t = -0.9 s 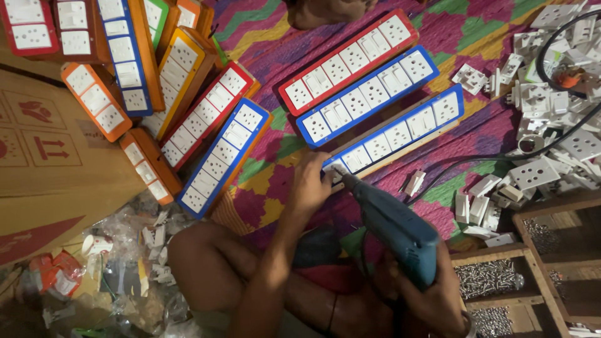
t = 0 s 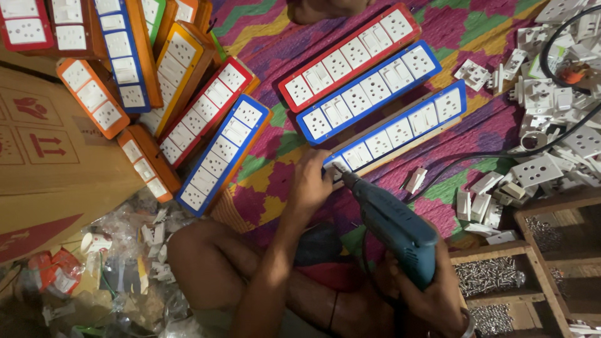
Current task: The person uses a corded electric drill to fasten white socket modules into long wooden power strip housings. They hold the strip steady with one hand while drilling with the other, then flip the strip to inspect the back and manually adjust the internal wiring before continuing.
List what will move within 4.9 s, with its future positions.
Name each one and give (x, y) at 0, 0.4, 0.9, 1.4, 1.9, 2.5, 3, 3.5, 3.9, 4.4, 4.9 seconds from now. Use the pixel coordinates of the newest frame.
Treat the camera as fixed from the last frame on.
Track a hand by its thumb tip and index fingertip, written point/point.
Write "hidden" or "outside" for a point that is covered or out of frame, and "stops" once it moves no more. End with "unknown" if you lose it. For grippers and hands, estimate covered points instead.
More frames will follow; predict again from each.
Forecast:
teal corded electric drill: (396, 226) (389, 230) (390, 230) (506, 258) (537, 271) (524, 246) (536, 197) (536, 191) (521, 193) (525, 185) (528, 209)
blue-framed white socket panel: (397, 133) (398, 134) (397, 133) (405, 132) (432, 108) (382, 147) (400, 144) (392, 145) (390, 144) (391, 156) (395, 154)
left hand: (331, 168)/(330, 155) (333, 168)/(332, 156) (332, 169)/(331, 154) (446, 113)/(461, 78) (391, 105)/(394, 68) (330, 176)/(321, 164) (430, 123)/(436, 97) (431, 120)/(440, 96) (419, 124)/(441, 90) (426, 128)/(435, 105) (420, 139)/(430, 115)
right hand: (396, 269)/(425, 222) (386, 270)/(415, 222) (389, 267)/(415, 221) (486, 299)/(499, 263) (528, 310)/(526, 275) (512, 286)/(523, 251) (511, 234)/(523, 204) (517, 228)/(522, 200) (502, 232)/(511, 206) (507, 223)/(532, 189) (509, 249)/(518, 220)

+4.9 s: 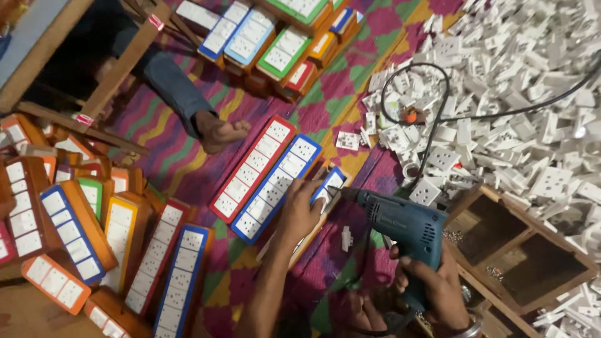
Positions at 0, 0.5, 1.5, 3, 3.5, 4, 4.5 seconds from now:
teal corded electric drill: (406, 225) (398, 227) (397, 227) (391, 229) (390, 237) (387, 236) (385, 237)
left hand: (321, 201)/(319, 182) (319, 197)/(315, 184) (318, 197)/(314, 185) (316, 206)/(315, 183) (312, 207)/(308, 195) stops
right hand: (406, 264)/(407, 236) (399, 265)/(401, 232) (398, 265)/(400, 230) (394, 265)/(396, 235) (392, 277)/(391, 244) (386, 274)/(388, 242) (384, 275)/(388, 241)

